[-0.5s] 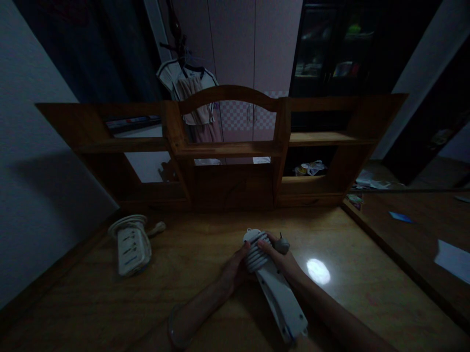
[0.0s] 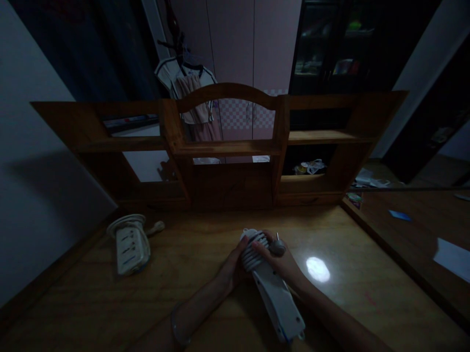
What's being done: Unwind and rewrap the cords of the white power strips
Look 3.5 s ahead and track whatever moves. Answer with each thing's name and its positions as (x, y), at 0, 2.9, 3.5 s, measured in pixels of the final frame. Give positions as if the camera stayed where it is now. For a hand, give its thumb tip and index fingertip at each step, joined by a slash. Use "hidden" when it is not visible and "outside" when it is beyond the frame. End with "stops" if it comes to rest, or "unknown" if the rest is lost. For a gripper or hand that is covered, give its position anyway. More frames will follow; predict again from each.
white power strip with grey cord: (273, 284) (296, 230) (297, 229)
left hand: (247, 237)/(258, 241) (246, 239)/(263, 257) (248, 241)/(264, 258)
right hand: (256, 244)/(255, 236) (296, 200)/(303, 199) (312, 198)/(313, 196)

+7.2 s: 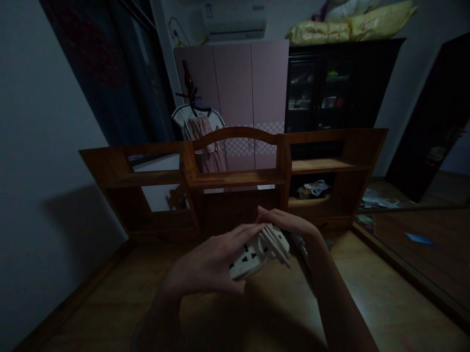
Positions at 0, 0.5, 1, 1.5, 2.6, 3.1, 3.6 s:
white power strip with cream cord: (248, 257) (216, 220) (226, 243) (214, 230) (192, 211) (202, 224) (204, 243)
left hand: (249, 284)/(267, 224) (215, 226)/(220, 191) (225, 256)/(236, 200) (221, 228)/(228, 196) (180, 200)/(196, 184) (174, 214)/(224, 209) (179, 248)/(213, 226)
right hand: (260, 209)/(260, 231) (253, 208)/(234, 220) (256, 221)/(252, 222) (281, 193)/(279, 195) (238, 228)/(231, 244) (243, 207)/(239, 208) (262, 195)/(256, 191)

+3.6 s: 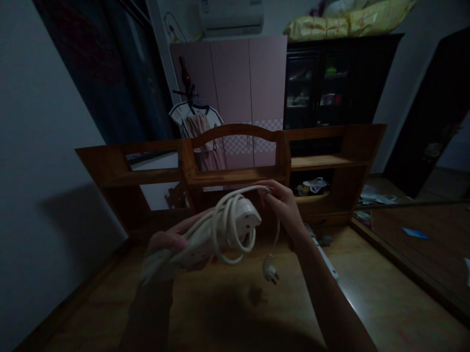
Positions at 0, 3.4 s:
white power strip with cream cord: (204, 240) (243, 257)
left hand: (180, 245)/(213, 223) (235, 283)/(254, 222)
right hand: (262, 191)/(255, 187) (253, 202)/(252, 210)

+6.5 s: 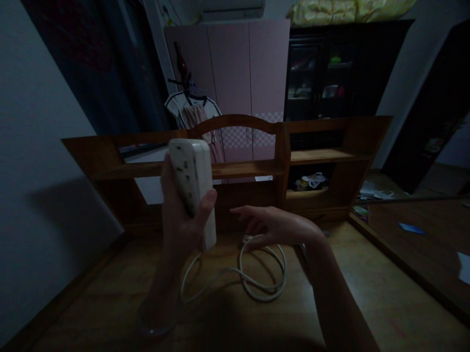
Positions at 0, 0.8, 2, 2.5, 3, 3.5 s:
white power strip with cream cord: (195, 194) (244, 203) (341, 185) outside outside (375, 299)
left hand: (217, 195)/(182, 161) (258, 209)/(228, 169) outside (259, 311)/(258, 298) (212, 267)/(218, 268) (239, 310)/(242, 283)
right hand: (249, 252)/(234, 213) (237, 235)/(229, 217) (312, 190)/(306, 181) outside outside (351, 320)/(337, 256)

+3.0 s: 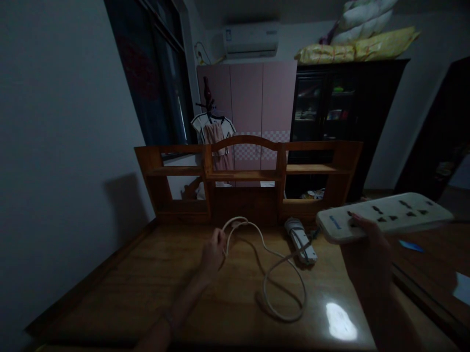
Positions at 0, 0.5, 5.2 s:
white power strip with cream cord: (383, 217) (314, 239) (198, 293)
left hand: (224, 237)/(228, 241) (242, 249)/(245, 241) (201, 285)/(176, 262)
right hand: (355, 217)/(358, 211) (297, 242)/(303, 224) (227, 284)/(224, 292)

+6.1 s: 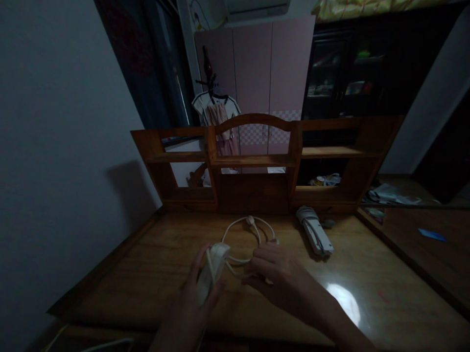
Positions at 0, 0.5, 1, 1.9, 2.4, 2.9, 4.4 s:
white power strip with cream cord: (211, 276) (237, 315) (252, 329) (254, 321) (213, 285) (183, 285) (228, 314)
right hand: (246, 277)/(252, 279) (262, 309)/(256, 308) (263, 333)/(255, 312) (247, 280)/(237, 276) (238, 263)/(228, 259) (244, 265)/(242, 262) (246, 300)/(251, 282)

